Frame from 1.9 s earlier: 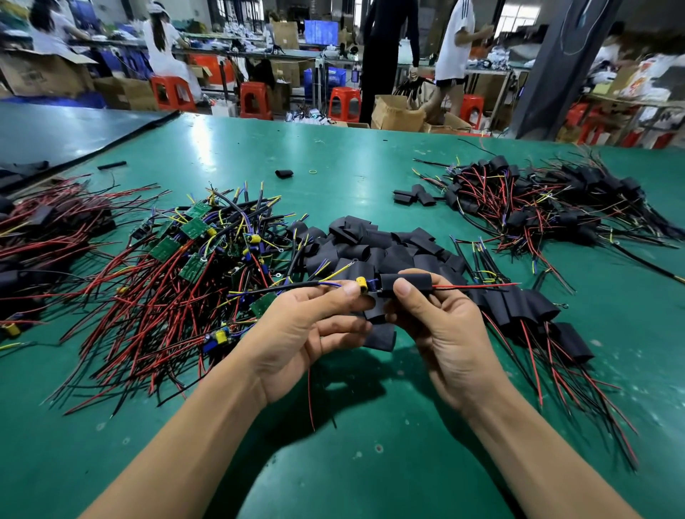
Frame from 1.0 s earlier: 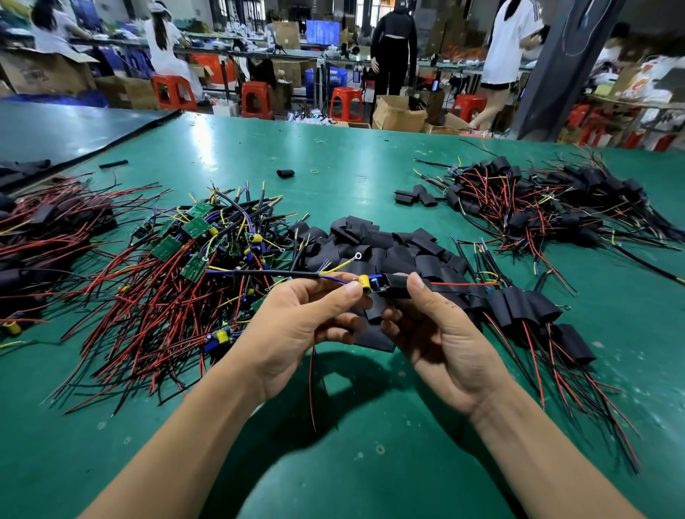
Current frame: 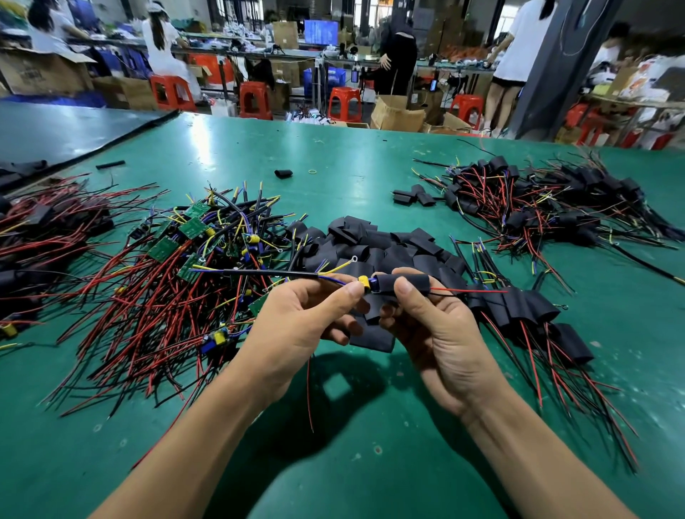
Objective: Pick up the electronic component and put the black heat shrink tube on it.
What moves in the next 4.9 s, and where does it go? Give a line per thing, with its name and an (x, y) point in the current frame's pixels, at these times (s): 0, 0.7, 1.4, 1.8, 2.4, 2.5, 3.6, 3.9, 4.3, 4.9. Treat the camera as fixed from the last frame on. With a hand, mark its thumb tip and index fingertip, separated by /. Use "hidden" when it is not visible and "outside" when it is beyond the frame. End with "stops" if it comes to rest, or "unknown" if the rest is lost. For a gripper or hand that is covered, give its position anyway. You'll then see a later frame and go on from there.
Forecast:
wired green circuit board: (376, 284) (377, 284) (382, 286) (384, 290) (381, 296) (379, 297) (377, 292) (385, 296) (380, 296) (391, 302)
black heat shrink tube: (402, 284) (403, 285) (397, 288) (393, 291) (386, 296) (383, 297) (380, 292) (387, 295) (382, 296) (393, 302)
left hand: (361, 290)/(365, 289) (361, 286)/(371, 295) (367, 291)/(372, 284) (365, 296)/(372, 292) (357, 300)/(361, 293) (356, 300)/(358, 293) (360, 282)/(365, 297) (369, 287)/(367, 311) (370, 286)/(376, 307) (372, 302)/(382, 300)
right hand: (398, 289)/(391, 274) (397, 290)/(389, 276) (392, 297)/(384, 275) (383, 301)/(383, 277) (376, 311)/(371, 280) (372, 310)/(368, 280) (389, 286)/(358, 301) (389, 282)/(359, 320) (389, 279)/(344, 319) (388, 288)/(361, 307)

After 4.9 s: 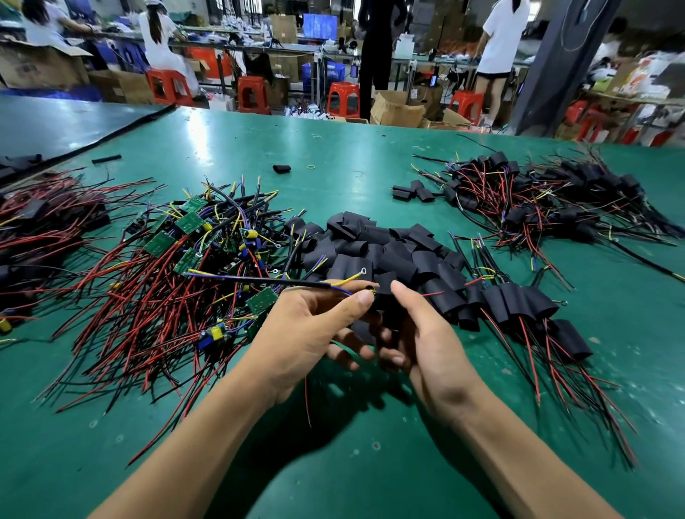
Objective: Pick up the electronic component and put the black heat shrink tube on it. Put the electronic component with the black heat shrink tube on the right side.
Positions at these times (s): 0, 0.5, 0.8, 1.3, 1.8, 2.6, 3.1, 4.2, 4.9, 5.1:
wired green circuit board: (390, 296) (386, 299) (393, 300) (375, 299) (486, 266) (488, 306) stops
black heat shrink tube: (392, 296) (389, 299) (396, 302) (376, 299) (486, 266) (488, 306) stops
wired green circuit board: hidden hidden hidden hidden hidden hidden hidden (296, 256) (308, 285) (312, 282)
black heat shrink tube: (369, 333) (369, 333) (369, 333) (369, 333) (369, 333) (369, 333) (369, 333) (369, 333) (368, 333) (387, 311)
left hand: (371, 297)/(381, 295) (373, 296)/(379, 292) (376, 302)/(384, 290) (367, 298)/(368, 283) (288, 269)/(285, 268) (304, 306)/(298, 289) (312, 306)/(303, 296) (287, 259)/(290, 247) (303, 304)/(321, 275) (301, 292)/(315, 269)
right hand: (386, 282)/(359, 301) (381, 277)/(349, 300) (399, 271)/(347, 291) (379, 290)/(356, 300) (489, 257)/(476, 263) (366, 319)/(371, 290) (374, 327)/(376, 312) (379, 306)/(386, 279) (359, 348)/(348, 307) (371, 325)/(369, 288)

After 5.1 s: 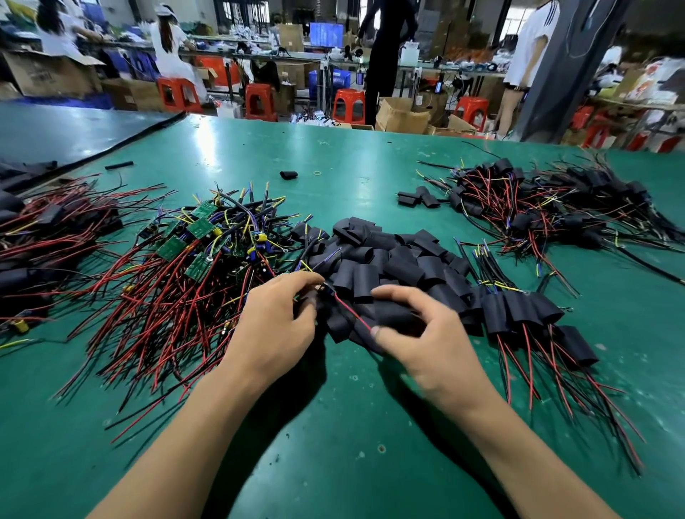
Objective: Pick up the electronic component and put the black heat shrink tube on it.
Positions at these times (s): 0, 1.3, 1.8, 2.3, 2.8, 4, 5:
wired green circuit board: (319, 288) (273, 246) (315, 257) (354, 298) (345, 313) (288, 263) (295, 264)
black heat shrink tube: (394, 317) (389, 320) (391, 309) (394, 308) (398, 307) (423, 290) (424, 286)
left hand: (308, 297)/(322, 275) (273, 256)/(291, 243) (311, 256)/(332, 252) (377, 314)/(370, 286) (373, 323)/(356, 307) (287, 256)/(272, 258) (295, 258)/(282, 259)
right hand: (377, 330)/(375, 294) (372, 332)/(357, 304) (380, 321)/(371, 295) (389, 323)/(381, 292) (385, 314)/(390, 290) (407, 295)/(407, 281) (410, 292)/(406, 279)

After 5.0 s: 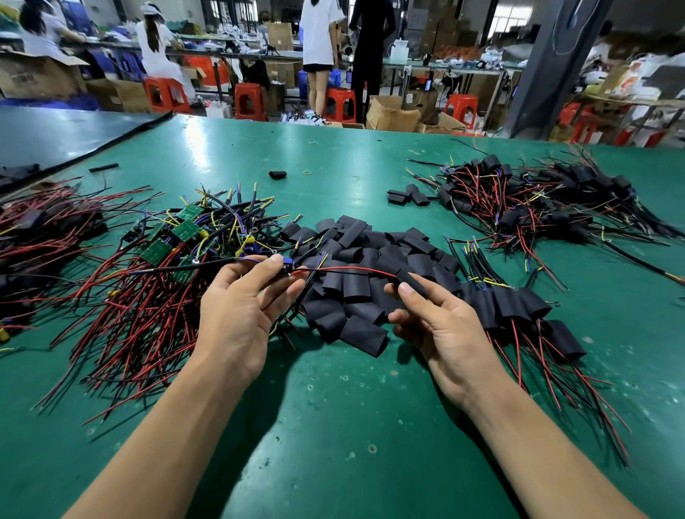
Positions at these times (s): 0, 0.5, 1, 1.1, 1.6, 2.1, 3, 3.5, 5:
wired green circuit board: (281, 265) (329, 281) (357, 282) (359, 283) (359, 284) (371, 292) (374, 300) (366, 288) (369, 301)
black heat shrink tube: (412, 285) (420, 273) (391, 287) (392, 286) (388, 287) (396, 288) (385, 300) (375, 287) (374, 301)
left hand: (282, 259)/(269, 260) (327, 272)/(325, 277) (339, 283)/(342, 279) (340, 286)/(341, 278) (344, 286)/(346, 286) (358, 303)/(360, 300) (363, 307)/(363, 300) (353, 300)/(360, 282) (357, 307)/(370, 292)
right hand: (399, 290)/(395, 278) (419, 273)/(425, 283) (382, 294)/(380, 287) (382, 297)/(376, 283) (379, 295)/(367, 286) (379, 291)/(374, 277) (376, 298)/(356, 290) (406, 275)/(367, 267) (386, 282)/(350, 293)

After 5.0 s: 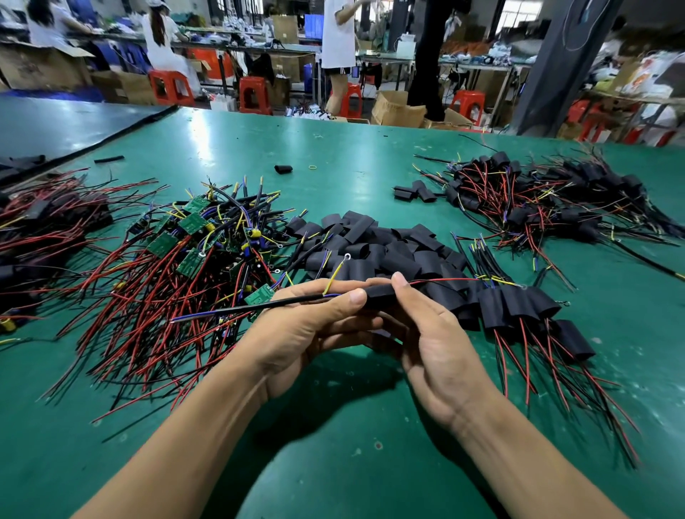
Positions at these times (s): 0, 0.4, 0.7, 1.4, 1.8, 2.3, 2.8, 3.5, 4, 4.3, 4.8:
wired green circuit board: (376, 295) (369, 288) (366, 283) (367, 282) (370, 290) (383, 292) (383, 309) (382, 318) (387, 311) (368, 290) (377, 294)
black heat shrink tube: (381, 295) (376, 289) (374, 282) (373, 282) (379, 290) (390, 292) (390, 312) (388, 323) (393, 314) (375, 292) (386, 295)
left hand: (364, 301)/(377, 287) (355, 279)/(373, 288) (351, 274)/(370, 281) (354, 274)/(375, 289) (361, 279)/(378, 300) (370, 305)/(376, 296) (371, 311)/(374, 307) (370, 323)/(373, 316) (375, 301)/(379, 308) (349, 282)/(354, 282) (360, 288)/(371, 286)
right hand: (394, 277)/(356, 287) (399, 274)/(372, 274) (396, 284)/(384, 272) (391, 281)/(377, 265) (389, 280)/(386, 282) (389, 281)/(392, 287) (375, 294)/(373, 298) (372, 300)/(391, 315) (382, 293)/(396, 284) (391, 283)/(383, 281) (397, 277)/(379, 281)

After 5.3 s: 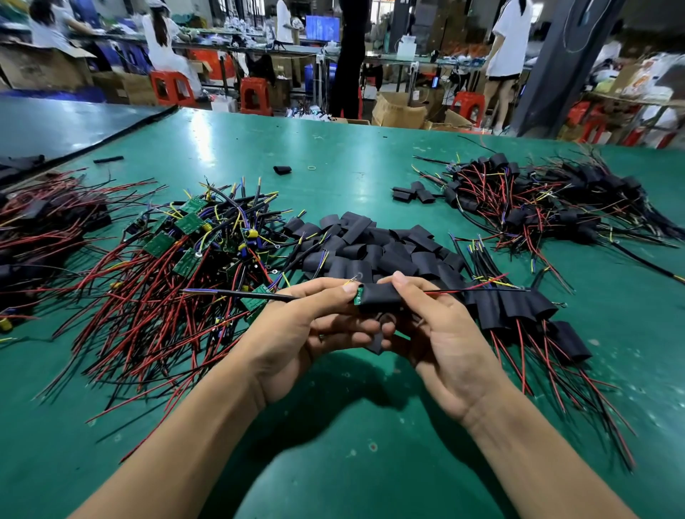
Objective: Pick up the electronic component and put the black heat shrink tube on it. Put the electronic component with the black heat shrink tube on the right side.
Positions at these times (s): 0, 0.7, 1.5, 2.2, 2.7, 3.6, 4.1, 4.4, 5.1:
wired green circuit board: (374, 296) (358, 283) (365, 288) (381, 307) (371, 300) (364, 302) (505, 286) (498, 287) (498, 287)
black heat shrink tube: (381, 297) (366, 284) (370, 287) (387, 308) (375, 300) (365, 302) (505, 286) (498, 287) (498, 287)
wired green circuit board: hidden hidden hidden hidden hidden hidden hidden (274, 318) (304, 307)
left hand: (359, 290)/(364, 291) (343, 273)/(373, 277) (347, 289)/(354, 284) (369, 311)/(368, 307) (352, 297)/(351, 297) (354, 292)/(355, 288) (307, 280)/(305, 280) (273, 334)/(287, 317) (313, 288)/(302, 274)
right hand: (393, 281)/(377, 282) (385, 281)/(364, 271) (388, 286)/(380, 280) (376, 293)/(376, 295) (383, 286)/(379, 283) (372, 298)/(357, 298) (514, 264)/(475, 272) (469, 267)/(446, 282) (370, 313)/(373, 311)

